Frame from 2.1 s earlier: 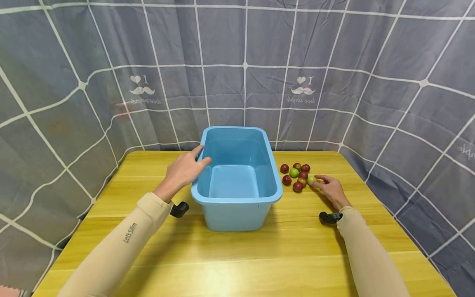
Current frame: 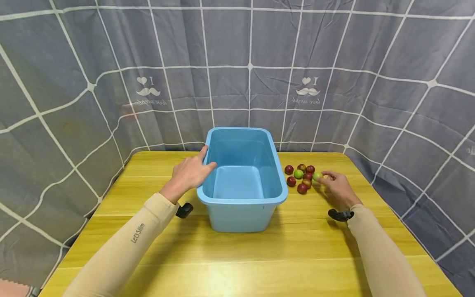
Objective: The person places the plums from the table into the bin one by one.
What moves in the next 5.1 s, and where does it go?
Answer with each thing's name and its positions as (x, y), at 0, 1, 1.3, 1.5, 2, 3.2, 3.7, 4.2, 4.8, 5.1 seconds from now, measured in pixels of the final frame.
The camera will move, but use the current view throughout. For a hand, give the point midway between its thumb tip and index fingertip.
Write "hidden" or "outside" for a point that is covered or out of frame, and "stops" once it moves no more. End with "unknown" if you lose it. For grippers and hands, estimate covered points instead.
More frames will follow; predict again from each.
green plum: (317, 177) (309, 159) (305, 154) (303, 149) (294, 141) (266, 129) (253, 127) (241, 131) (238, 141) (238, 145)
right hand: (316, 176) (308, 159) (304, 154) (302, 150) (292, 142) (265, 129) (252, 128) (240, 132) (236, 142) (236, 146)

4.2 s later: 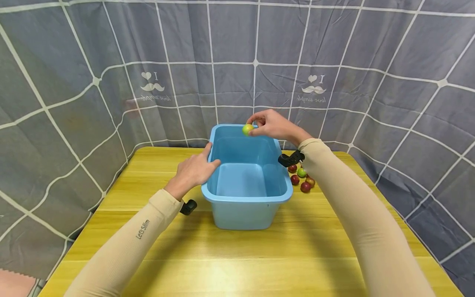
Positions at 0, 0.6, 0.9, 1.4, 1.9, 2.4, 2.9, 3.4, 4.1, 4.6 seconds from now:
green plum: (248, 130) (245, 139) (245, 143) (243, 167) stops
right hand: (245, 130) (241, 140) (240, 144) (240, 146) (246, 145) (257, 140) (273, 138) (288, 138) (304, 147) (311, 159)

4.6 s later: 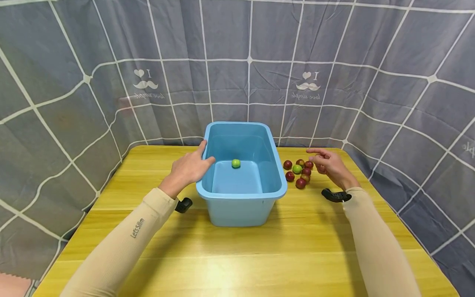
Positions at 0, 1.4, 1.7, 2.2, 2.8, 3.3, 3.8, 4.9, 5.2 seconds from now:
red-yellow plum: (305, 178) (305, 178) (305, 178) (305, 178) (305, 177) (305, 178) (307, 176) (310, 157) (307, 149)
right hand: (306, 155) (306, 175) (305, 176) (305, 177) (306, 178) (305, 178) (306, 175) (310, 157) (308, 149)

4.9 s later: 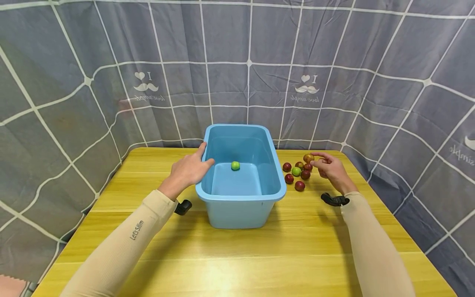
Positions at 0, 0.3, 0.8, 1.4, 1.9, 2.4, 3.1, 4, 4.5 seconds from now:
red-yellow plum: (309, 158) (306, 151) (299, 138) (288, 129) (275, 128) (263, 127) (249, 135) (255, 187) (255, 187)
right hand: (309, 159) (307, 151) (300, 138) (288, 129) (276, 127) (260, 127) (243, 134) (242, 140) (251, 139)

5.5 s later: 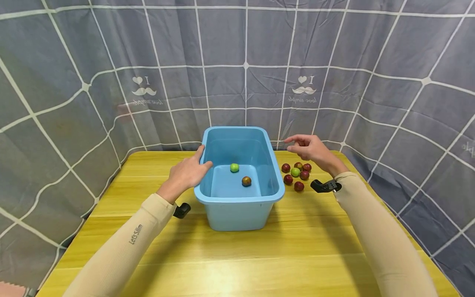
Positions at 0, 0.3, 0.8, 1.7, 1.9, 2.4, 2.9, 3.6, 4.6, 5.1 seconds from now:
right hand: (285, 146) (292, 151) (298, 161) (300, 177) (300, 180) (299, 182) (298, 183) (297, 185) (298, 184) (298, 176)

